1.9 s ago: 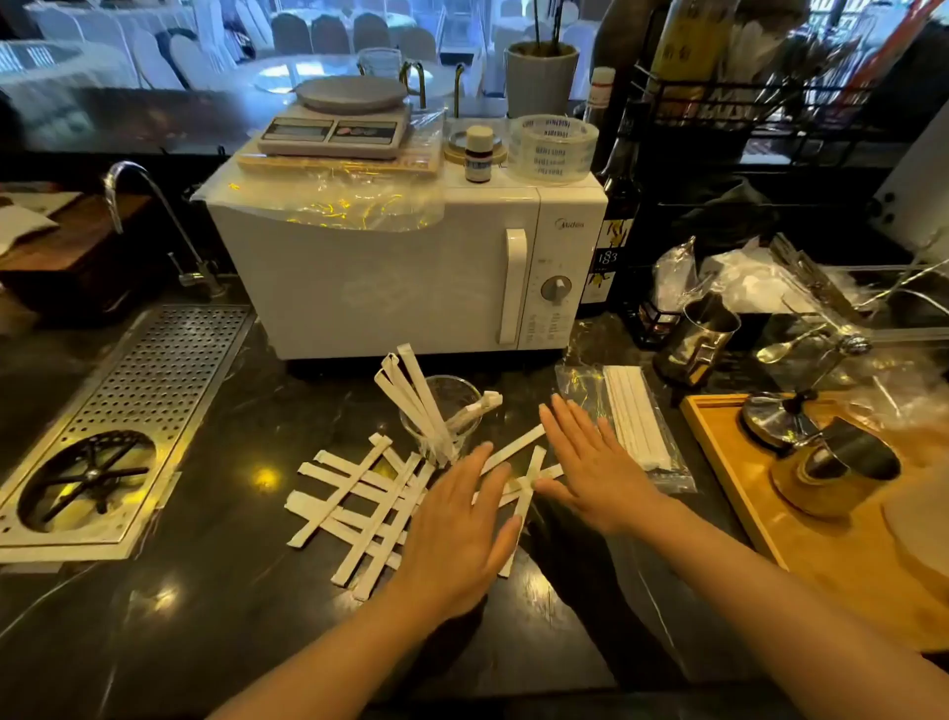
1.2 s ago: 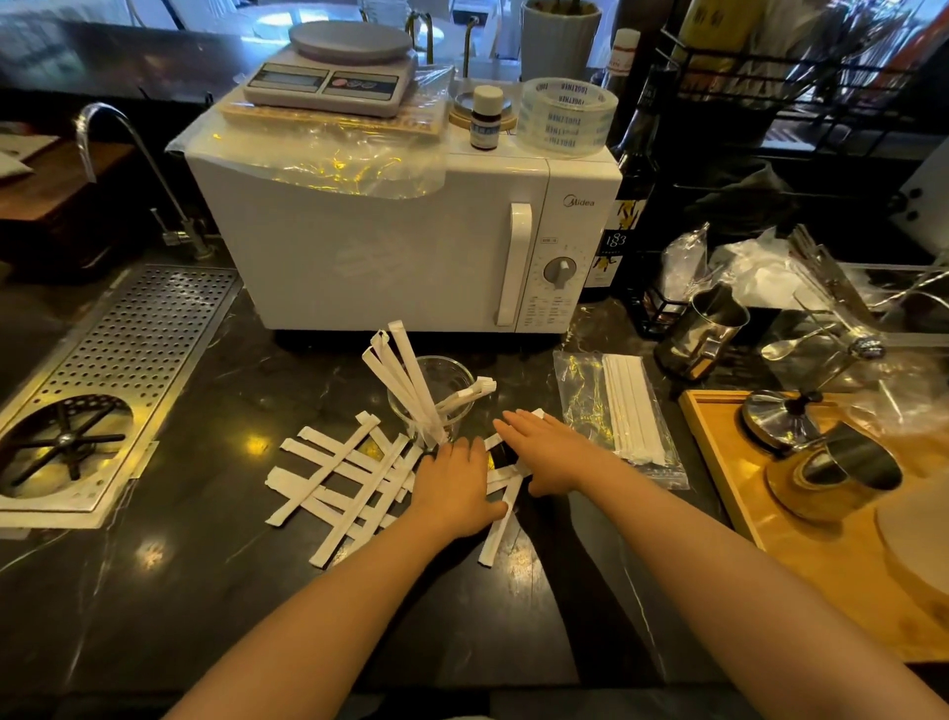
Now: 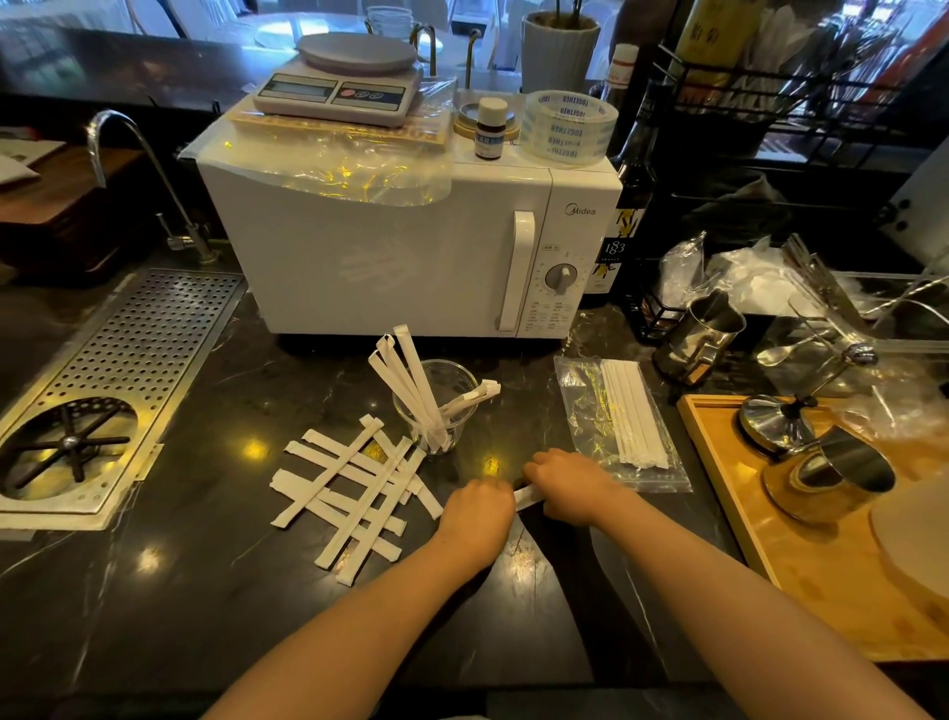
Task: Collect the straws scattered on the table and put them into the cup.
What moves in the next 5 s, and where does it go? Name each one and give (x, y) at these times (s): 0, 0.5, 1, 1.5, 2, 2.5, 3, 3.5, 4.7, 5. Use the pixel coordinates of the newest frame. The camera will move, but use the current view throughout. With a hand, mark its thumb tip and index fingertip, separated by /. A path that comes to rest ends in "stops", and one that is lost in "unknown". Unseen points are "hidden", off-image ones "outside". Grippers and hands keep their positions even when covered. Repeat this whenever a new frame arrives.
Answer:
small bunch of paper-wrapped straws: (525, 497) (521, 517) (459, 576) (365, 543) (237, 517) (208, 506) (188, 512) (211, 498) (237, 501) (251, 475)
large bunch of paper-wrapped straws: (353, 494) (353, 494) (353, 494) (353, 494) (356, 490) (351, 488) (352, 476) (358, 474) (367, 478) (353, 430)
left hand: (494, 501)/(494, 491) (492, 527)/(490, 518) (519, 541)/(507, 563) (403, 485)/(413, 512) (273, 481)/(270, 522) (245, 478)/(243, 512) (224, 488)/(217, 524) (246, 472)/(241, 507) (273, 474)/(266, 509) (286, 444)/(282, 480)
right hand: (547, 491)/(534, 475) (542, 501)/(537, 494) (496, 522)/(492, 515) (390, 491)/(377, 474) (374, 497)/(395, 472) (326, 496)/(399, 448) (288, 501)/(381, 439) (337, 507)/(384, 446) (378, 503)/(384, 487) (357, 457)/(372, 453)

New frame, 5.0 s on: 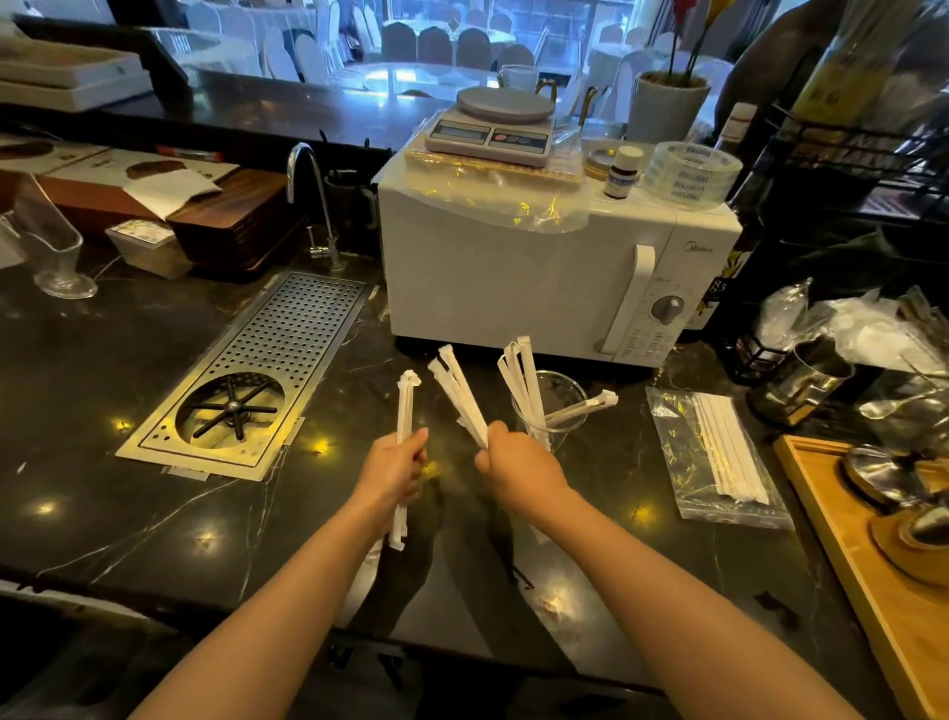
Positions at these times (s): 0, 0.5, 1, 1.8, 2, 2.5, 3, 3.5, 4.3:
small bunch of paper-wrapped straws: (403, 445) (469, 368) hidden hidden hidden hidden hidden hidden hidden
large bunch of paper-wrapped straws: (474, 423) (501, 366) (501, 378) (486, 398) (487, 397) (492, 423) (485, 427) (518, 342) (556, 385)
left hand: (425, 426)/(425, 454) (507, 361)/(514, 361) (540, 388)/(544, 393) (496, 401)/(520, 412) (497, 396)/(519, 404) (514, 436)/(524, 422) (487, 443)/(504, 431) (517, 348)/(536, 342) (562, 349)/(556, 336)
right hand: (483, 445)/(491, 445) (481, 392)/(486, 389) (497, 427)/(498, 386) (458, 410)/(466, 386) (459, 407)/(478, 389) (463, 433)/(477, 401) (470, 425)/(470, 405) (501, 327)/(494, 308) (556, 334)/(565, 316)

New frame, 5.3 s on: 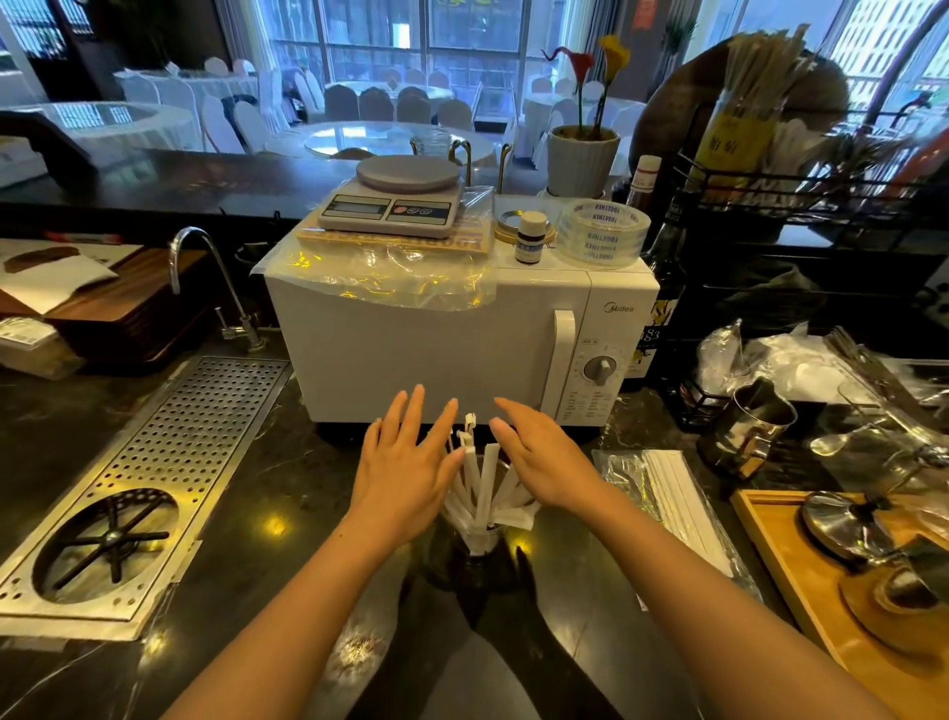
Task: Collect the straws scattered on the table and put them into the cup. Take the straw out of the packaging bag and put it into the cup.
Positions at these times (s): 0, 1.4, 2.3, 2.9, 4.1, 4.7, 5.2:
clear plastic zip bag: (670, 512) (670, 512) (670, 512) (685, 512) (706, 557) (709, 644) (701, 664)
flat bundle of white wrapped straws: (685, 509) (685, 509) (685, 509) (690, 512) (667, 556) (657, 657) (651, 676)
left hand: (461, 445)/(450, 389) (634, 122)/outside (701, 582)/(683, 511) (672, 576)/(674, 562) (718, 464)/(721, 490) (721, 512)/(734, 561) (709, 548)/(720, 577)
right hand: (488, 419)/(492, 392) (674, 159)/(802, 26) (698, 569)/(740, 508) (713, 590)/(732, 569) (707, 469)/(716, 478) (669, 518)/(692, 542) (680, 551)/(688, 577)

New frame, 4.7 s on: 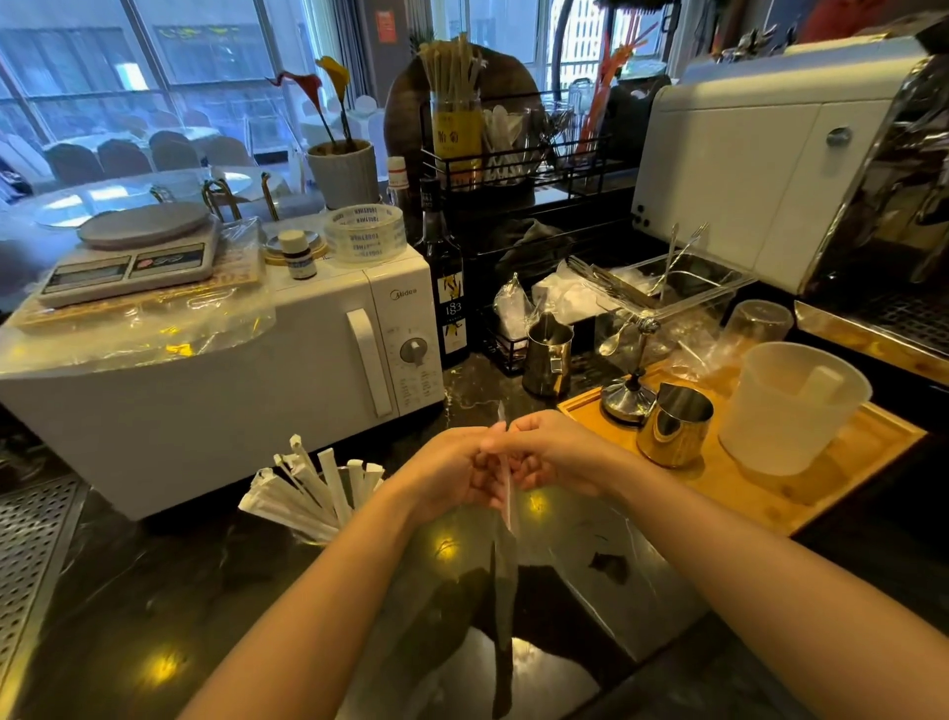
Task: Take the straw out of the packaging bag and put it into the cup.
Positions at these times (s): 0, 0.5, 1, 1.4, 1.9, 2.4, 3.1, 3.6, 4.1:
clear plastic zip bag: (506, 520) (505, 536) (501, 515) (505, 492) (498, 500) (515, 477) (532, 521) (497, 439) (357, 398)
flat bundle of white wrapped straws: (504, 557) (503, 574) (502, 554) (502, 475) (502, 518) (504, 508) (500, 516) (485, 405) (347, 384)
left hand: (510, 423)/(529, 455) (511, 454)/(520, 471) (496, 428)/(504, 452) (482, 426)/(479, 449) (450, 443)/(438, 461) (471, 412)/(454, 428) (561, 441)/(545, 455) (422, 404)/(436, 425) (338, 398)/(342, 362)
right hand: (474, 444)/(497, 455) (494, 467)/(500, 482) (490, 438)/(484, 462) (510, 420)/(530, 442) (562, 450)/(576, 458) (576, 458)/(585, 459) (520, 435)/(482, 439) (500, 369)/(481, 377) (331, 354)/(320, 356)

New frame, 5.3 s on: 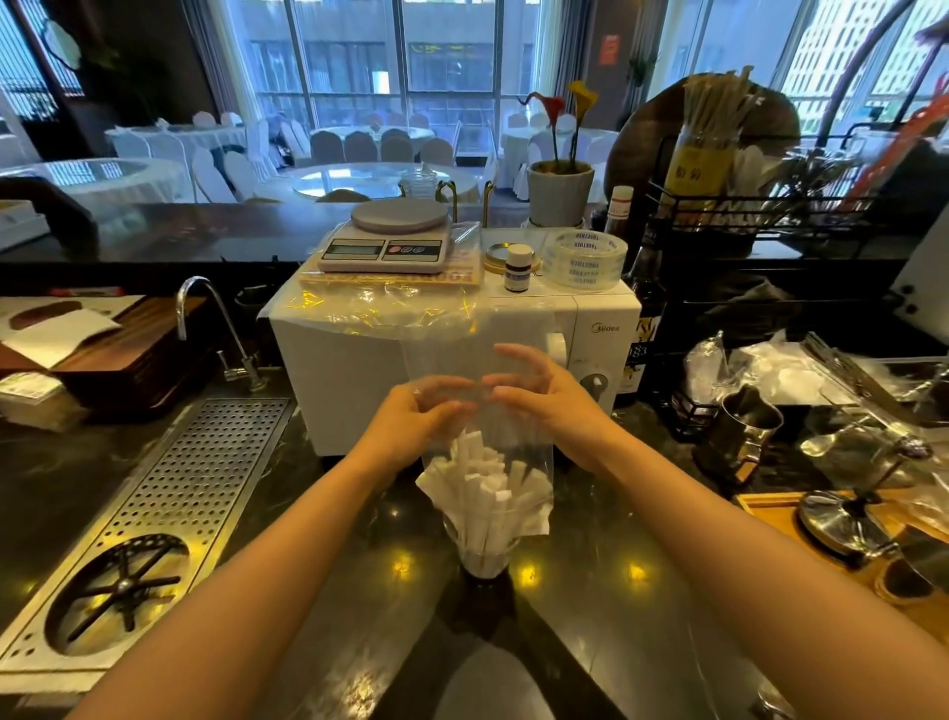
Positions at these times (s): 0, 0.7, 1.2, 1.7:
clear plastic zip bag: (477, 401) (583, 312) (682, 442) (657, 559)
left hand: (462, 399)/(475, 378) (547, 295)/(562, 276) (656, 480)/(614, 387) (638, 589)/(618, 546)
right hand: (492, 387)/(489, 343) (634, 346)/(624, 352) (741, 464)/(737, 467) (720, 577)/(702, 571)

